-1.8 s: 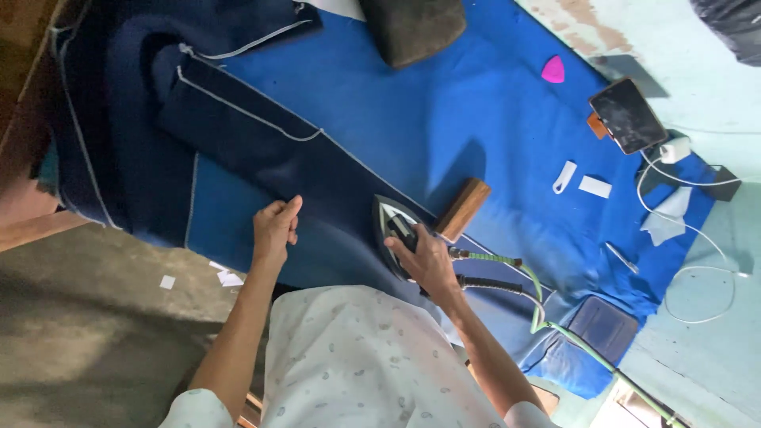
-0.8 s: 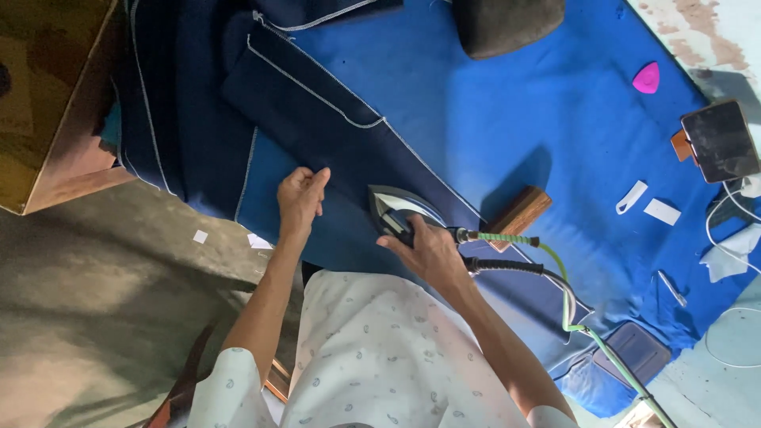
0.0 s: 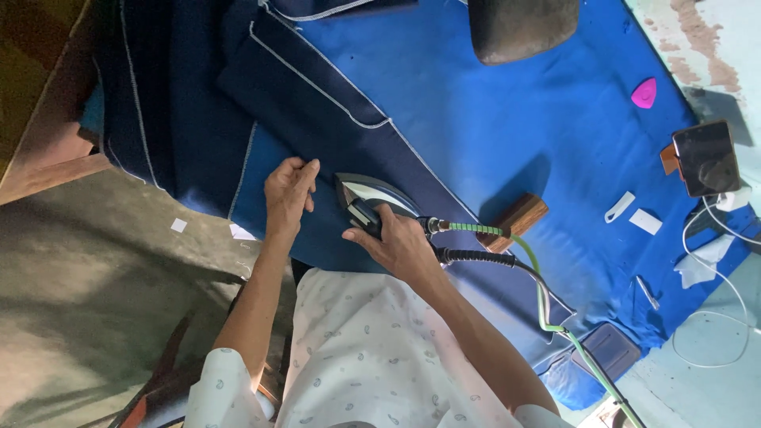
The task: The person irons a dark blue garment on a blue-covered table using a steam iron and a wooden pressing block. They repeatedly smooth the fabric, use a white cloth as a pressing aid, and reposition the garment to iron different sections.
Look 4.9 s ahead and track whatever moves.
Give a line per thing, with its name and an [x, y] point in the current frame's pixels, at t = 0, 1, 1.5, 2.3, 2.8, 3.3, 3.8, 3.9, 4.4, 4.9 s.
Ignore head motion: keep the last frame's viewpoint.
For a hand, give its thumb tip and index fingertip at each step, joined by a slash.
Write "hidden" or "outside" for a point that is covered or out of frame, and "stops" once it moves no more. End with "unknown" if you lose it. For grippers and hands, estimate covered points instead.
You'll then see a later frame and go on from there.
steam iron: [375, 207] [385, 209] [385, 219] [375, 206] [360, 207] [367, 221] [365, 208] [363, 207] [369, 211] [373, 214]
wooden pressing block: [514, 221] [514, 221] [514, 221] [507, 127] [253, 233] [270, 198] [267, 183] stops
left hand: [318, 162]/[315, 173] [320, 116]/[324, 129] [489, 192]/[537, 215] [498, 145]/[524, 118] [275, 244]/[232, 222] [291, 211]/[248, 192] [285, 187]/[246, 161] stops
right hand: [343, 237]/[375, 222] [342, 229]/[373, 218] [356, 223]/[360, 219] [345, 235]/[358, 218] [338, 225]/[355, 218] [344, 237]/[364, 228] [345, 234]/[361, 230] stops

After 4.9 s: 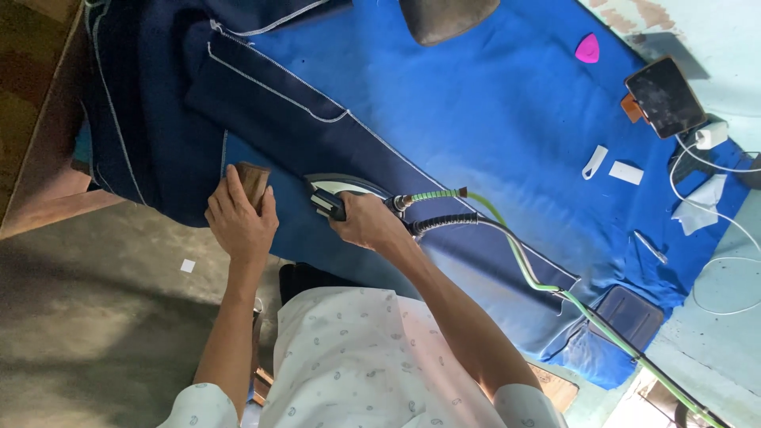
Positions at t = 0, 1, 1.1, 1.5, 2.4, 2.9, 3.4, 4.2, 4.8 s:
steam iron: [351, 199] [369, 205] [383, 211] [355, 197] [506, 257] [505, 252] [439, 223] [566, 286] [577, 289]
wooden pressing block: [251, 187] [253, 187] [254, 186] [253, 185] [364, 199] [382, 201] [365, 179] [398, 204] [398, 204]
left hand: [269, 185]/[230, 165] [271, 186]/[232, 167] [272, 187]/[232, 166] [270, 189]/[227, 164] [389, 216]/[408, 193] [416, 217]/[425, 190] [403, 187]/[395, 154] [480, 240]/[487, 223] [477, 238]/[489, 233]
right hand: [328, 223]/[340, 217] [351, 230]/[362, 222] [366, 237]/[379, 227] [329, 231]/[360, 221] [484, 282]/[489, 271] [482, 282]/[502, 271] [397, 248]/[417, 241] [548, 304]/[545, 300] [562, 307]/[561, 305]

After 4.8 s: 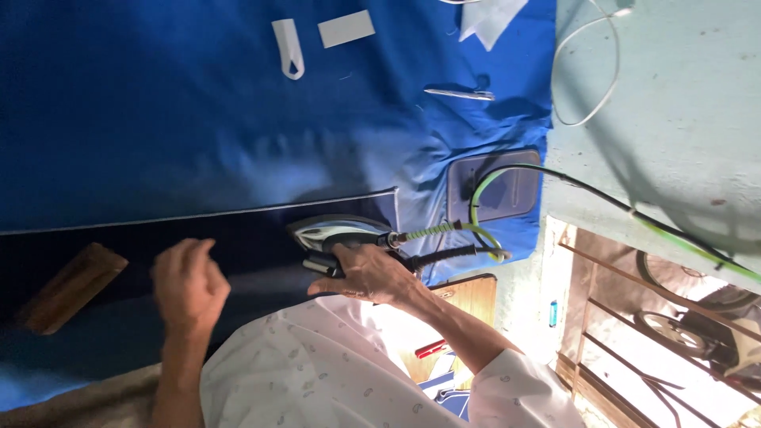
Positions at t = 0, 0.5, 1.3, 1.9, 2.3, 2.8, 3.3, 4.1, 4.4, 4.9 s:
steam iron: [342, 243] [235, 274] [224, 290] [316, 262] [230, 285] [336, 268] [413, 266] [308, 249] [347, 250] [339, 258]
wooden pressing block: [74, 289] [73, 286] [102, 290] [204, 287] [95, 301] [196, 276] [206, 266] [189, 267] [222, 268] [188, 276]
left hand: [202, 255]/[210, 243] [106, 276]/[57, 250] [152, 283]/[123, 252] [243, 292]/[238, 266] [147, 289]/[110, 262] [263, 261]/[257, 239] [351, 234]/[360, 229] [233, 263]/[215, 235] [262, 270]/[251, 239] [238, 273]/[216, 242]
right hand: [311, 291]/[340, 270] [207, 331]/[231, 290] [198, 354]/[228, 310] [313, 300]/[316, 284] [196, 352]/[230, 309] [299, 325]/[322, 291] [387, 294]/[411, 286] [275, 307]/[304, 273] [315, 306]/[338, 274] [320, 316]/[337, 277]

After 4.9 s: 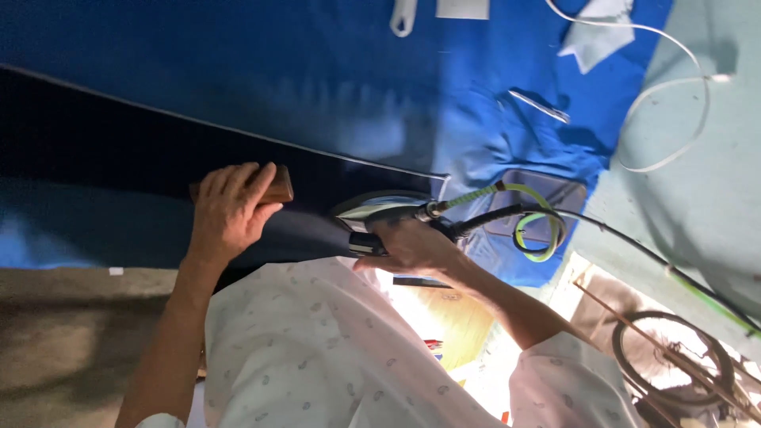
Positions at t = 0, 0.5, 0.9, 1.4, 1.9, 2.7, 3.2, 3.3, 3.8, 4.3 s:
steam iron: [388, 221] [331, 212] [406, 226] [338, 213] [180, 199] [369, 223] [415, 233] [424, 234] [463, 247] [532, 249]
wooden pressing block: [244, 188] [216, 180] [221, 180] [183, 172] [37, 147] [235, 197] [311, 205] [319, 202] [386, 213] [419, 221]
left hand: [283, 205]/[275, 166] [255, 188]/[239, 151] [257, 188]/[240, 149] [232, 183]/[217, 144] [113, 161]/[82, 116] [278, 217]/[281, 184] [339, 225]/[345, 194] [347, 225]/[355, 195] [400, 235]/[419, 211] [429, 237]/[445, 217]
right hand: [355, 270]/[377, 240] [281, 267]/[313, 238] [374, 272]/[394, 250] [304, 258]/[334, 231] [119, 254]/[172, 227] [334, 268]/[362, 247] [385, 274]/[401, 252] [395, 271]/[411, 254] [442, 254]/[451, 259] [571, 216]/[548, 238]

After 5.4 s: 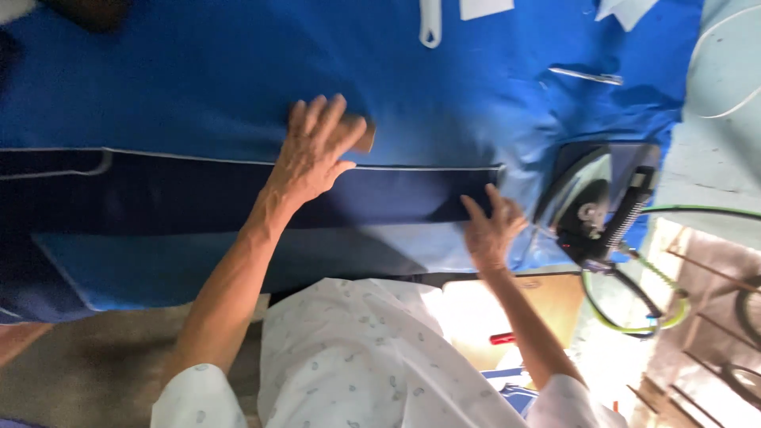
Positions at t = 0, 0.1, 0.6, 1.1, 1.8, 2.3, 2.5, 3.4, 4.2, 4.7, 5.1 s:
steam iron: [591, 212] [591, 212] [591, 212] [591, 212] [591, 212] [594, 209] [536, 219] [237, 212] [144, 196] [140, 195] [159, 208]
wooden pressing block: [335, 130] [311, 57] stops
dark blue garment: [119, 200] [119, 200] [14, 221] [60, 228] outside stops
left hand: [352, 165]/[363, 127] [316, 179]/[318, 139] [46, 241]/[45, 218] [18, 202]/outside [161, 247]/[163, 245] [196, 298]/[190, 288] [209, 272]/[202, 258] [103, 187]/[86, 186] [92, 174]/[47, 175] outside [246, 85]/[239, 31]
right hand: [475, 216]/[464, 199] [483, 210]/[468, 199] [502, 226]/[502, 229] [448, 233]/[453, 227] [597, 187]/[639, 187] [621, 171]/[613, 201] [532, 201]/[551, 227] [222, 251]/[236, 231] [106, 230]/[128, 215] [100, 230]/[116, 211] [47, 222]/[107, 217]

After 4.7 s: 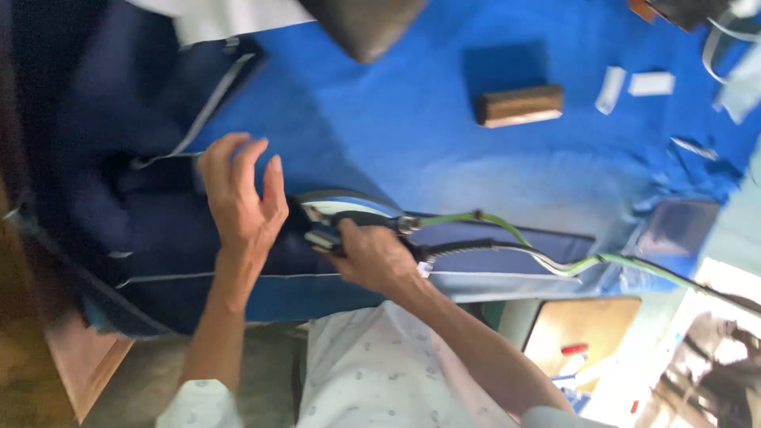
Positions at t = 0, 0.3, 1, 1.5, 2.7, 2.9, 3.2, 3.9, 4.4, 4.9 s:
steam iron: [351, 222] [368, 235] [354, 228] [355, 244] [338, 244] [335, 245] [336, 245] [335, 246] [349, 248] [348, 239]
wooden pressing block: [520, 106] [520, 106] [475, 66] [159, 356] [217, 319] [221, 322] [219, 323] [220, 317] [222, 314] [211, 287]
left hand: [275, 158]/[266, 140] [480, 137]/[504, 95] [472, 101]/[500, 50] [153, 361]/[120, 329] [234, 319]/[192, 292] [239, 319]/[199, 293] [237, 319]/[197, 296] [238, 314]/[199, 290] [237, 312]/[199, 286] [229, 288]/[189, 260]
right hand: [332, 258]/[347, 241] [318, 254]/[335, 245] [317, 251]/[343, 237] [329, 275]/[366, 254] [306, 257]/[345, 249] [304, 260]/[344, 250] [304, 259]/[345, 249] [306, 259]/[344, 250] [317, 266]/[355, 254] [320, 276]/[358, 257]

